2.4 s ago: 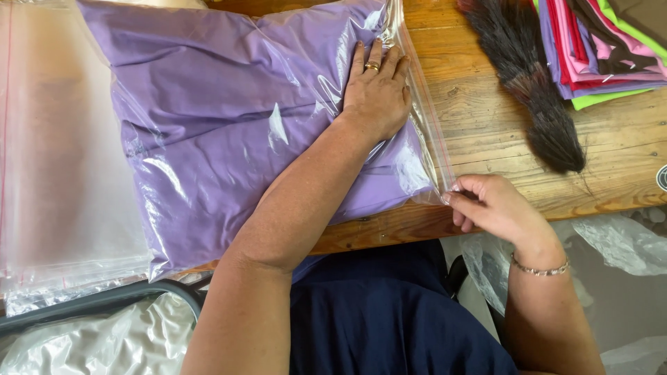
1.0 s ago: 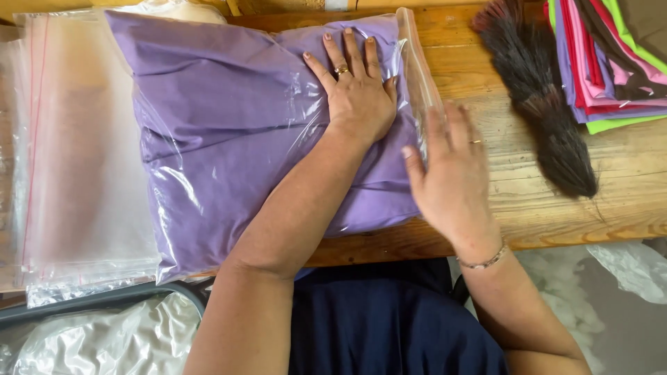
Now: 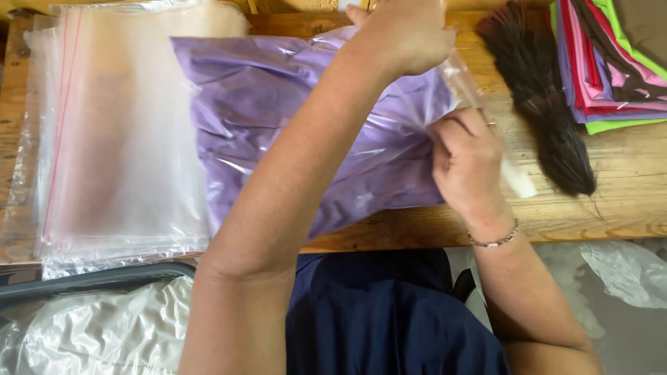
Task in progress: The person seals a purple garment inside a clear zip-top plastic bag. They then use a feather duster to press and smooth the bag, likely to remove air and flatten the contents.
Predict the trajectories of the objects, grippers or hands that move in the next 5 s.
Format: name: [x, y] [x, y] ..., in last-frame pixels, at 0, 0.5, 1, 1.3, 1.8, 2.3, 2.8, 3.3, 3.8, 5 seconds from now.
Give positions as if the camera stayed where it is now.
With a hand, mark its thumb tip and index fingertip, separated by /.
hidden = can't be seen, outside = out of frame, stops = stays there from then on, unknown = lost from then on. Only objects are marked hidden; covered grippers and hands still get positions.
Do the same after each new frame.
purple garment in clear zip-top bag: [333, 135] [364, 136] [361, 145] [356, 148] [409, 133] [415, 132] [419, 132] [416, 129] [418, 129] [397, 129]
dark feather duster: [540, 96] [535, 90] [410, 129] [479, 102] [481, 102] [395, 122] [487, 102] [503, 118] [486, 127] [512, 117]
left hand: [448, 31]/[437, 32] [392, 134]/[365, 91] [356, 173]/[332, 126] [362, 192]/[319, 145] [400, 178]/[387, 128] [386, 187]/[358, 104] [395, 166]/[371, 113] [366, 165]/[337, 94] [384, 168]/[371, 121] [365, 157]/[347, 110]
right hand: [442, 132]/[432, 129] [551, 145]/[564, 132] [467, 178]/[458, 151] [474, 157]/[488, 142] [515, 161]/[521, 138] [427, 170]/[426, 152] [500, 150]/[511, 149] [517, 172]/[525, 172] [496, 180]/[509, 184] [518, 160]/[522, 175]

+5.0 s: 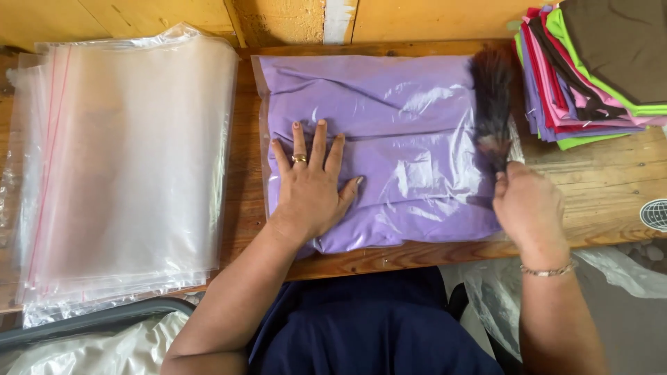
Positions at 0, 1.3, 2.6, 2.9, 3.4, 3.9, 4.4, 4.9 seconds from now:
dark feather duster: [492, 135] [378, 178] [543, 140] [404, 147] [407, 134] [401, 116] [473, 107] [475, 105]
left hand: [359, 179]/[339, 134] [316, 167]/[297, 131] [244, 178]/[280, 174] [380, 176]/[340, 127] [386, 187]/[352, 132] [385, 189]/[350, 135] [386, 189]/[357, 129] [378, 174]/[339, 110]
right hand: [501, 175]/[505, 189] [433, 206]/[442, 206] [575, 168]/[571, 147] [441, 186]/[437, 166] [430, 168]/[424, 149] [423, 158]/[426, 147] [491, 138]/[496, 128] [492, 137]/[498, 134]

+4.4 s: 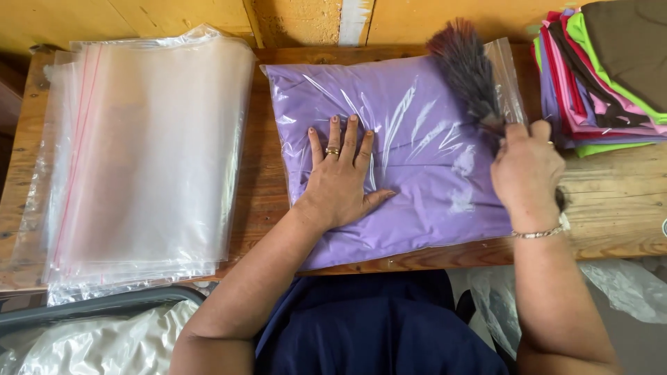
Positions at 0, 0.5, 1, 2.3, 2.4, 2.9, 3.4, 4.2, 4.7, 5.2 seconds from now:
dark feather duster: [488, 112] [490, 110] [513, 140] [397, 235] [413, 219] [420, 154] [390, 171] [400, 130] [478, 142] [502, 136]
left hand: [395, 191]/[368, 131] [387, 175]/[351, 112] [399, 207]/[370, 133] [314, 112]/[325, 105] [329, 119]/[330, 109] [375, 178]/[370, 138] [371, 180]/[359, 153] [379, 178]/[373, 138] stops
right hand: [505, 144]/[510, 134] [506, 143]/[513, 140] [510, 182]/[523, 171] [445, 241]/[419, 232] [466, 230]/[443, 212] [451, 180]/[438, 160] [421, 203]/[407, 180] [425, 167]/[417, 142] [496, 181]/[495, 158] [511, 175]/[518, 159]

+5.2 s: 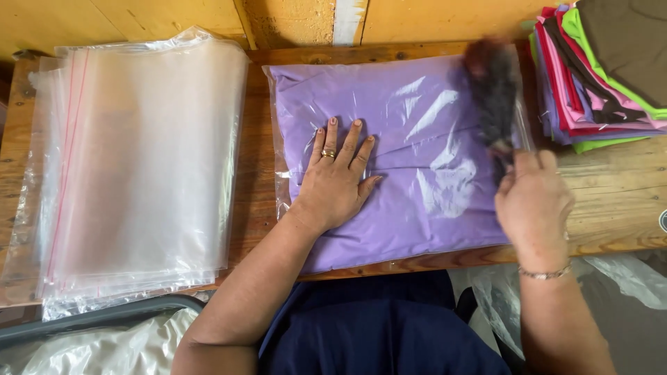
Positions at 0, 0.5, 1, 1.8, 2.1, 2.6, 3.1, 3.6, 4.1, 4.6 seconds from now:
purple garment in clear zip-top bag: [404, 159] [404, 161] [405, 160] [406, 159] [412, 155] [411, 155] [412, 158] [401, 163] [489, 60] [418, 136]
dark feather duster: [500, 133] [530, 128] [495, 143] [525, 120] [361, 166] [431, 135] [547, 127] [474, 78] [656, 125] [455, 132]
left hand: [381, 178]/[370, 138] [379, 176]/[370, 135] [377, 174]/[370, 133] [388, 181]/[362, 126] [386, 192]/[358, 135] [386, 178]/[355, 120] [353, 136]/[324, 107] [326, 130]/[283, 116] [294, 137]/[306, 158] [389, 171]/[368, 122]
right hand: [510, 172]/[516, 156] [536, 164]/[537, 150] [503, 182]/[512, 173] [524, 154]/[534, 148] [398, 181]/[385, 167] [462, 175]/[459, 157] [554, 165]/[565, 167] [471, 97]/[479, 90] [666, 94]/[628, 93] [486, 179]/[475, 153]

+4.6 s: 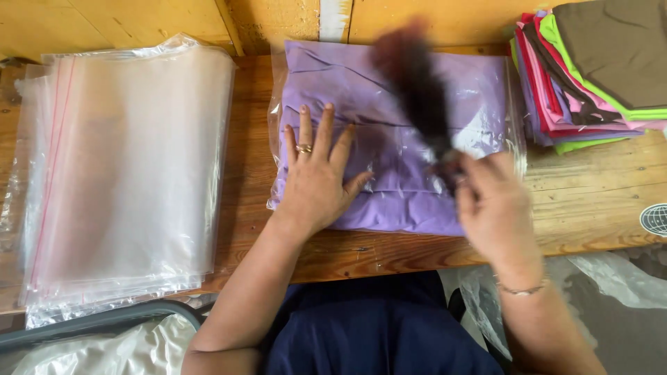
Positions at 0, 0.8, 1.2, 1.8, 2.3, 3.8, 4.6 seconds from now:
purple garment in clear zip-top bag: [396, 141] [398, 144] [393, 143] [374, 151] [373, 150] [381, 154] [377, 160]
dark feather duster: [436, 135] [394, 106] [368, 107] [474, 125] [473, 135] [386, 166] [491, 138]
left hand: [372, 175]/[351, 127] [386, 202]/[359, 148] [386, 197]/[356, 146] [357, 194]/[336, 169] [381, 195]/[349, 142] [373, 206]/[327, 133] [380, 199]/[351, 131]
right hand: [466, 181]/[456, 156] [423, 123]/[416, 111] [397, 127]/[396, 121] [491, 161]/[493, 148] [480, 168]/[488, 162] [419, 209]/[409, 184] [492, 171]/[495, 161]

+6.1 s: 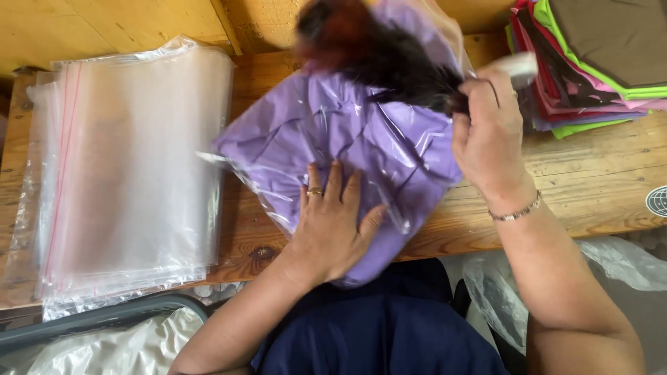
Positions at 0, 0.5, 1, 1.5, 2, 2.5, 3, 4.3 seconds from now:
purple garment in clear zip-top bag: [349, 146] [364, 167] [368, 161] [368, 160] [367, 158] [350, 176] [357, 184] [378, 177]
dark feather duster: [422, 81] [381, 146] [368, 177] [363, 184] [362, 189] [444, 127] [373, 175] [446, 126]
left hand: [385, 211]/[354, 174] [373, 186]/[346, 139] [369, 192]/[339, 159] [369, 194]/[340, 157] [357, 194]/[337, 161] [373, 240]/[344, 192] [350, 170]/[331, 118] [378, 168]/[358, 129]
right hand: [459, 102]/[460, 89] [405, 185]/[402, 159] [407, 214]/[396, 184] [401, 220]/[390, 191] [406, 222]/[392, 193] [445, 157]/[452, 142] [401, 206]/[388, 174] [448, 140]/[453, 115]

